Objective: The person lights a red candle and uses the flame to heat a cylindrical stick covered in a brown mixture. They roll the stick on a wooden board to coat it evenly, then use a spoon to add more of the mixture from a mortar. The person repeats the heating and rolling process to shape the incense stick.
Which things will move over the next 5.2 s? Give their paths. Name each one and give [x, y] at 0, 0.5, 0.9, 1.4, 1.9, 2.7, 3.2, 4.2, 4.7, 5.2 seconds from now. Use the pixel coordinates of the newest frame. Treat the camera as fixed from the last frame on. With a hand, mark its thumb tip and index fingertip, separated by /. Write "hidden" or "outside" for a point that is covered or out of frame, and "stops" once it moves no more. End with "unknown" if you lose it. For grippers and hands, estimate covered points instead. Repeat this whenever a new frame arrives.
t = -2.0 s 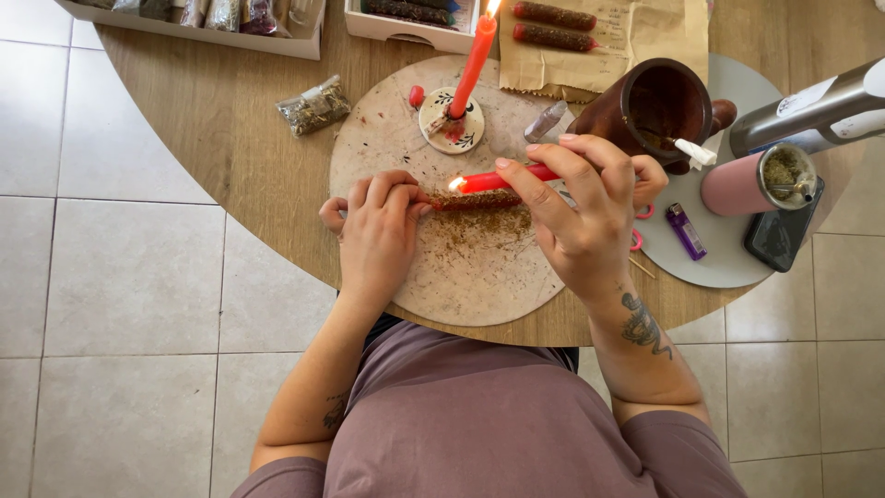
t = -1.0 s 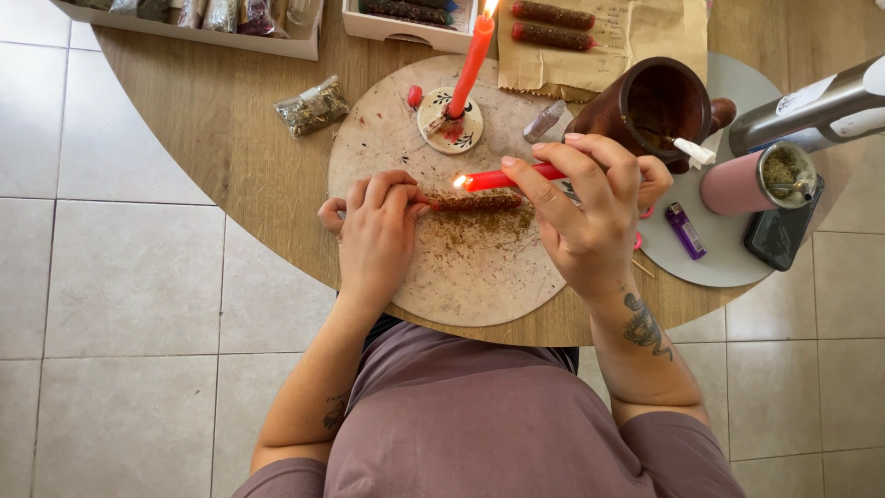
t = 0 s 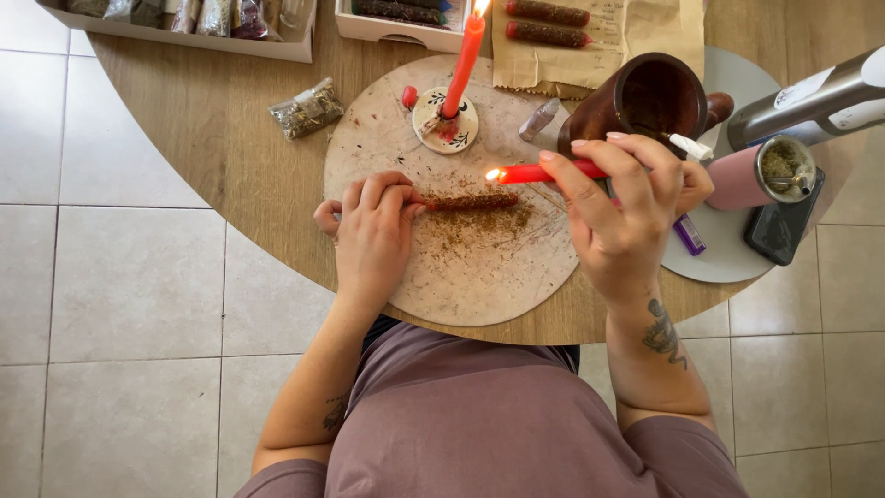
plain red candle: [553, 172] [581, 178] [593, 174] [604, 269] [598, 232] [583, 210] [623, 239] stops
right hand: [576, 160]/[546, 155] [608, 164]/[578, 161] [608, 163]/[597, 153] [642, 255]/[634, 228] [603, 230]/[613, 216] [553, 218]/[553, 202] [528, 215]/[522, 194] [530, 212]/[526, 193] [528, 214]/[525, 192] [539, 208]/[535, 195]

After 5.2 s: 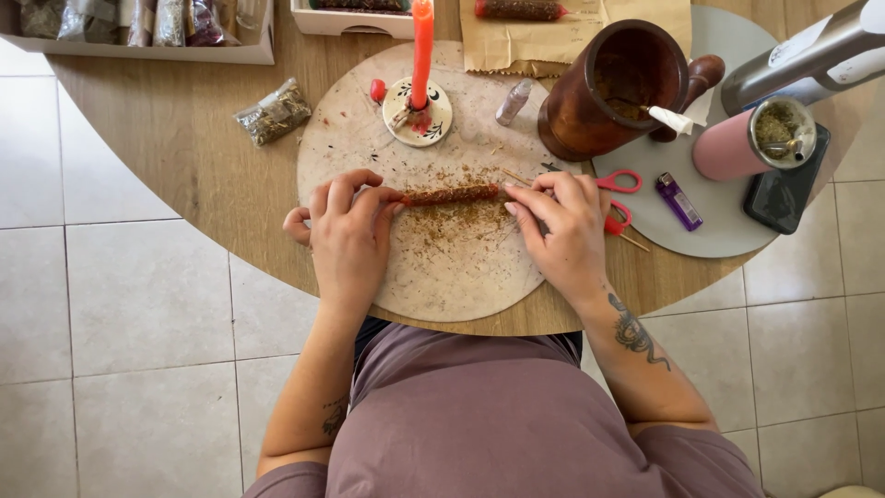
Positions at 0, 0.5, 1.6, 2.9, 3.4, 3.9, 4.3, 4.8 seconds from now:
left hand: [400, 198]/[393, 200] [399, 202]/[393, 203] [401, 202]/[397, 203] [401, 210]/[402, 208] [401, 210]/[403, 210] [403, 214]/[405, 216] [409, 205]/[402, 207] [410, 197]/[406, 198]
right hand: [515, 201]/[509, 189] [508, 212]/[501, 199] [505, 214]/[504, 198] [507, 233]/[510, 203] [506, 233]/[509, 201] [507, 232]/[510, 203] [510, 219]/[510, 196] [519, 219]/[511, 192]

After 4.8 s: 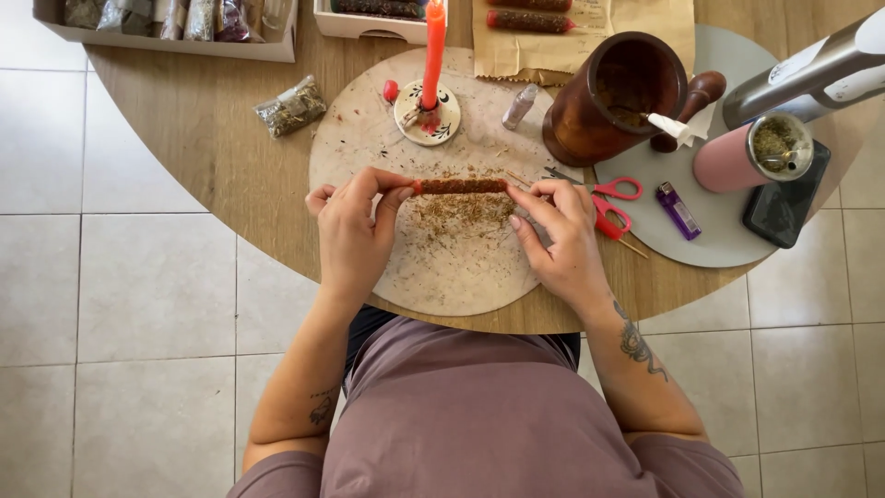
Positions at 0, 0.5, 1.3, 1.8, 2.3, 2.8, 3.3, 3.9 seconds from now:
herb-coated red candle: [459, 187] [422, 170] [427, 168] [439, 172] [439, 175] [434, 174] [444, 183] [467, 202]
left hand: [410, 185]/[406, 187] [358, 175]/[362, 175] [362, 173]/[366, 174] [374, 175]/[378, 174] [376, 178]/[378, 178] [368, 177]/[372, 178] [385, 182]/[388, 182] [420, 198]/[417, 199]
right hand: [515, 214]/[509, 188] [425, 280]/[424, 215] [475, 276]/[474, 215] [488, 263]/[503, 202] [479, 266]/[489, 206] [456, 257]/[464, 190] [487, 245]/[499, 192] [516, 243]/[518, 201]

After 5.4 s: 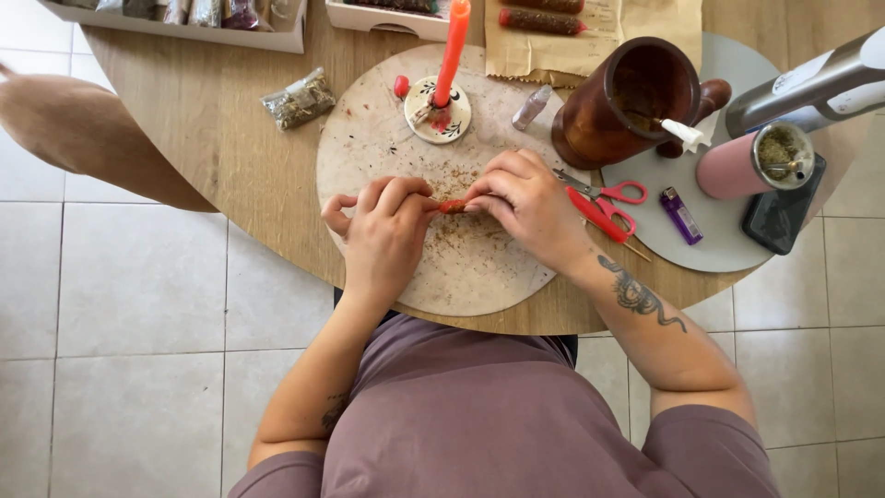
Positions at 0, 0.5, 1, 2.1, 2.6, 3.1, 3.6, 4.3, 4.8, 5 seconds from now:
right hand: [467, 196]/[473, 193] [450, 195]/[454, 195] [452, 195]/[456, 193] [469, 192]/[472, 193] [474, 194]/[480, 192] [477, 194]/[483, 192] [480, 194]/[484, 193] [524, 208]/[527, 190] [503, 175]/[500, 172] [493, 176]/[490, 172]

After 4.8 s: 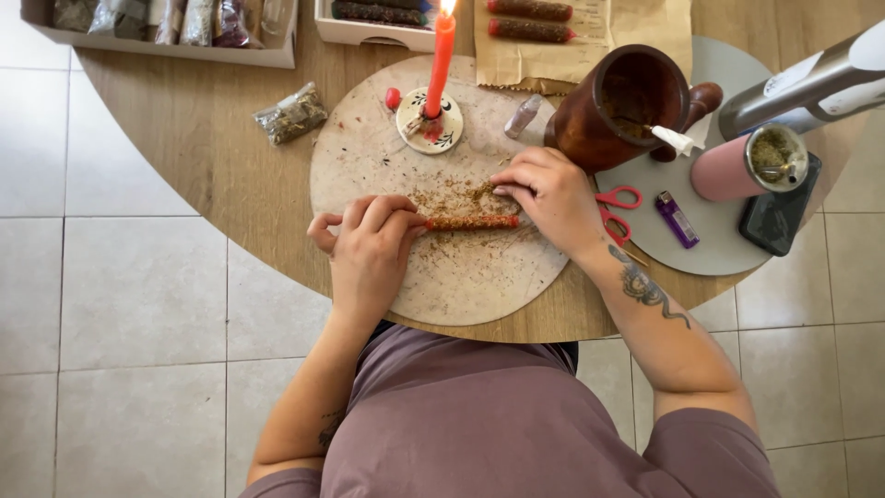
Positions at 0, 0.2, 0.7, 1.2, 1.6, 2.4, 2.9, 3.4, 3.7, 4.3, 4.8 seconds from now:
right hand: [496, 183]/[493, 180] [486, 184]/[483, 180] [473, 192]/[478, 185] [480, 205]/[484, 205] [492, 210]/[493, 210] [510, 206]/[513, 204] [516, 206]/[516, 206] [517, 198]/[514, 195] [498, 182]/[495, 180] [468, 197]/[469, 189] [465, 208]/[474, 201]

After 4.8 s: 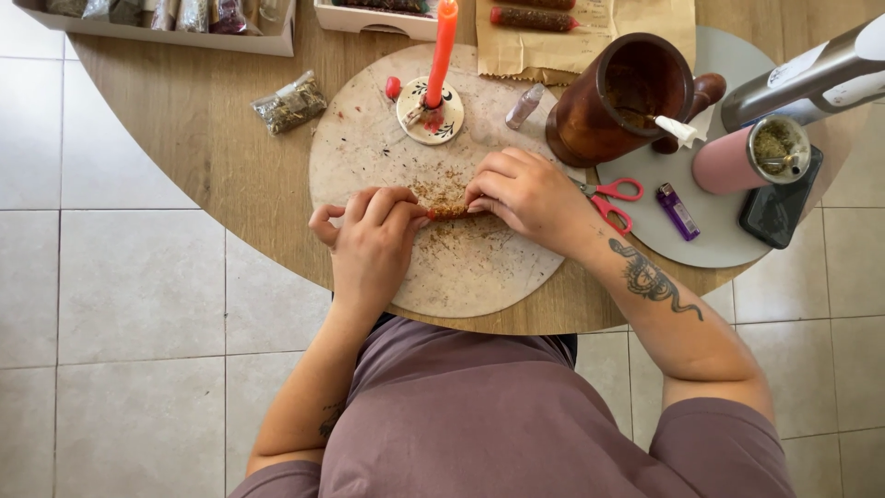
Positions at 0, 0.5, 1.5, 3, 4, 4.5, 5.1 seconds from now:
plain red candle: [598, 219] [598, 219] [598, 219] [598, 219] [616, 202] [658, 193] [527, 37]
right hand: [466, 200]/[476, 194] [484, 199]/[493, 190] [516, 199]/[524, 191] [473, 227]/[458, 202] [604, 207]/[614, 204] [590, 194]/[610, 177] [511, 49]/[516, 19]

